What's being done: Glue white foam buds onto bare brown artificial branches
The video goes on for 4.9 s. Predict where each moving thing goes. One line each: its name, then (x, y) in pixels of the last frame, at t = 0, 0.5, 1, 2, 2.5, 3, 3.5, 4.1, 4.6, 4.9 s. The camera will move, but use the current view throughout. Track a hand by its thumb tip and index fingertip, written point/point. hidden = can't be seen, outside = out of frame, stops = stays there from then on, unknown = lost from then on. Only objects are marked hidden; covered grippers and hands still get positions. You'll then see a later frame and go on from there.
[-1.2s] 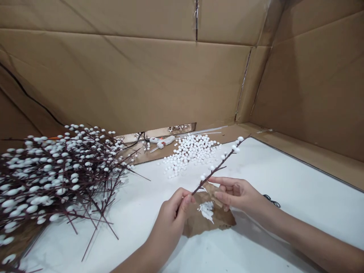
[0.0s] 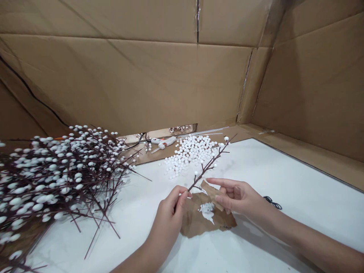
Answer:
small cardboard glue applicator: (210, 190) (210, 189) (210, 190) (211, 187) (213, 184) (220, 172) (224, 171) stops
right hand: (213, 196)/(205, 181) (213, 195)/(205, 180) (211, 196)/(204, 180) (213, 192)/(205, 181) (213, 189)/(206, 179) (221, 173)/(216, 165) (225, 170)/(220, 162) stops

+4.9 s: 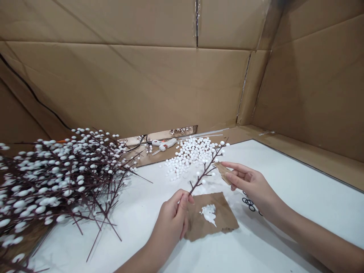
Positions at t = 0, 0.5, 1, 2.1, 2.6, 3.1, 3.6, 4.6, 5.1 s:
brown artificial branch: (206, 170) (205, 168) (209, 167) (209, 172) (208, 172) (209, 173) (207, 173) (211, 174) (212, 175)
small cardboard glue applicator: (224, 172) (223, 169) (231, 159) (234, 160) (234, 160) (232, 161) (232, 162) (246, 148) (245, 150)
left hand: (188, 193)/(193, 207) (187, 192)/(192, 206) (188, 192)/(187, 204) (190, 192)/(191, 206) (190, 194)/(190, 208) (191, 195)/(190, 208) (191, 196)/(189, 209) (192, 196)/(188, 213) (190, 197)/(187, 214)
right hand: (225, 173)/(220, 164) (225, 170)/(220, 164) (234, 160)/(228, 153) (236, 158)/(229, 153) (236, 158)/(229, 153) (236, 160)/(229, 155) (237, 161)/(231, 159) (250, 149)/(245, 144) (248, 150)/(244, 145)

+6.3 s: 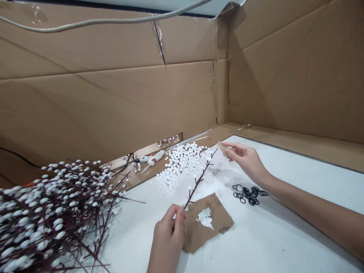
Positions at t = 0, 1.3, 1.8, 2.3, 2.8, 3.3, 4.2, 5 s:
brown artificial branch: (199, 180) (199, 180) (198, 179) (198, 179) (199, 180) (200, 180) (168, 168) (174, 168)
small cardboard glue applicator: (224, 149) (223, 149) (223, 149) (223, 148) (223, 149) (222, 148) (213, 203) (217, 209)
left hand: (182, 207)/(185, 223) (183, 206)/(184, 224) (182, 206)/(184, 222) (183, 206)/(185, 223) (182, 208)/(183, 225) (182, 207)/(184, 225) (167, 199)/(173, 210) (167, 200)/(173, 214)
right hand: (225, 150)/(222, 144) (224, 149)/(221, 145) (225, 149)/(221, 145) (226, 149)/(221, 145) (226, 149)/(222, 145) (225, 150)/(222, 145) (209, 204)/(203, 206) (215, 201)/(212, 204)

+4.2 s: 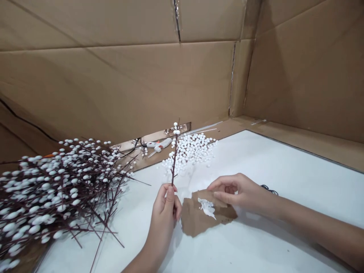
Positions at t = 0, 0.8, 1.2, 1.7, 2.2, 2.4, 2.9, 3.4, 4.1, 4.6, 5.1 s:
brown artificial branch: (175, 155) (182, 156) (179, 153) (173, 156) (175, 157) (176, 159) (180, 159) (182, 159) (182, 159) (183, 153) (185, 158)
small cardboard glue applicator: (219, 195) (221, 201) (223, 206) (223, 206) (223, 206) (223, 206) (223, 206) (223, 206) (223, 206) (223, 206) hidden
white foam bud: hidden hidden hidden hidden hidden hidden hidden hidden (217, 150) (202, 162) (193, 187)
white foam bud: hidden hidden hidden hidden hidden hidden hidden hidden (221, 148) (211, 168) (207, 177)
white foam bud: hidden hidden hidden hidden hidden hidden hidden hidden (230, 156) (221, 173) (215, 182)
left hand: (173, 185)/(178, 196) (173, 186)/(178, 200) (170, 186)/(178, 198) (165, 185)/(175, 195) (163, 187)/(175, 197) (163, 186)/(175, 196) (165, 186)/(177, 198) (167, 187)/(179, 198) (170, 187)/(179, 199) (175, 190)/(174, 208) (179, 193)/(177, 202)
right hand: (215, 196)/(208, 197) (220, 193)/(216, 196) (223, 185)/(217, 192) (222, 173)/(212, 168) (197, 147)/(196, 145) (198, 148)/(196, 146) (201, 151)/(200, 149) (207, 142)/(207, 144) (217, 154)/(221, 149) (207, 163)/(203, 161) (192, 188)/(190, 187)

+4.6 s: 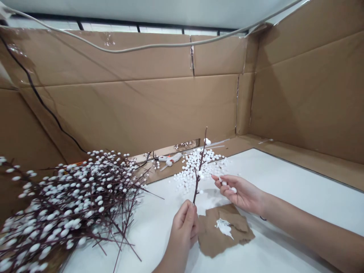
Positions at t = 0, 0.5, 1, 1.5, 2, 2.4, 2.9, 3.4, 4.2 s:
brown artificial branch: (200, 168) (202, 173) (200, 173) (197, 175) (200, 176) (201, 176) (200, 176) (202, 179) (210, 180)
white foam bud: (215, 177) (210, 200) (210, 204) (210, 204) (208, 210) (209, 211) (209, 214) (210, 216) (210, 218)
white foam bud: (224, 184) (222, 192) (218, 203) (217, 203) (218, 205) (218, 206) (219, 207) (220, 209) (221, 212)
white foam bud: (234, 190) (229, 197) (223, 207) (224, 208) (224, 209) (224, 209) (225, 210) (226, 212) (227, 214)
left hand: (195, 202)/(192, 220) (199, 205)/(195, 215) (201, 210)/(196, 230) (200, 210)/(202, 227) (204, 213)/(209, 228) (205, 215)/(209, 230) (204, 216)/(207, 235) (205, 219)/(209, 240) (207, 221)/(213, 243)
right hand: (220, 179)/(216, 177) (210, 201)/(206, 200) (209, 207)/(208, 205) (210, 206)/(200, 202) (207, 214)/(206, 209) (209, 216)/(206, 211) (210, 217)/(207, 213) (210, 219)/(208, 215) (210, 222)/(211, 220)

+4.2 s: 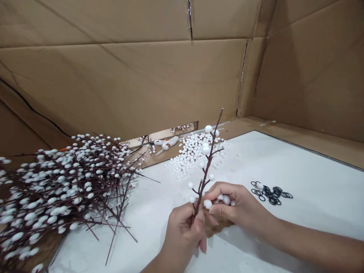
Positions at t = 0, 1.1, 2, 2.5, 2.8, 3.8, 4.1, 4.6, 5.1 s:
brown artificial branch: (208, 164) (206, 166) (196, 184) (200, 193) (201, 195) (209, 212) (208, 211) (210, 211) (211, 217)
white foam bud: (208, 204) (206, 203) (202, 215) (203, 229) (204, 230) (215, 253) (216, 251) (217, 252) (218, 262)
white foam bud: (220, 197) (219, 197) (229, 173) (231, 178) (223, 181) (214, 193) (214, 195) (215, 198) (214, 200)
white foam bud: (226, 199) (225, 199) (236, 191) (241, 187) (233, 186) (233, 192) (233, 195) (234, 196) (233, 198)
white foam bud: (233, 203) hidden hidden (244, 190) (241, 190) (240, 198) (240, 200) stops
left hand: (204, 207)/(210, 227) (207, 206)/(208, 224) (198, 194)/(189, 188) (201, 194)/(196, 195) (201, 194)/(196, 198) (213, 206)/(208, 212) (213, 208)/(208, 213) (214, 206)/(210, 213) (211, 208)/(215, 218)
right hand: (208, 209)/(208, 205) (206, 206)/(205, 205) (220, 175)/(218, 180) (228, 160)/(226, 174) (222, 167)/(216, 176) (216, 194)/(212, 192) (217, 195)/(211, 194) (217, 196)/(209, 196) (216, 200)/(210, 191)

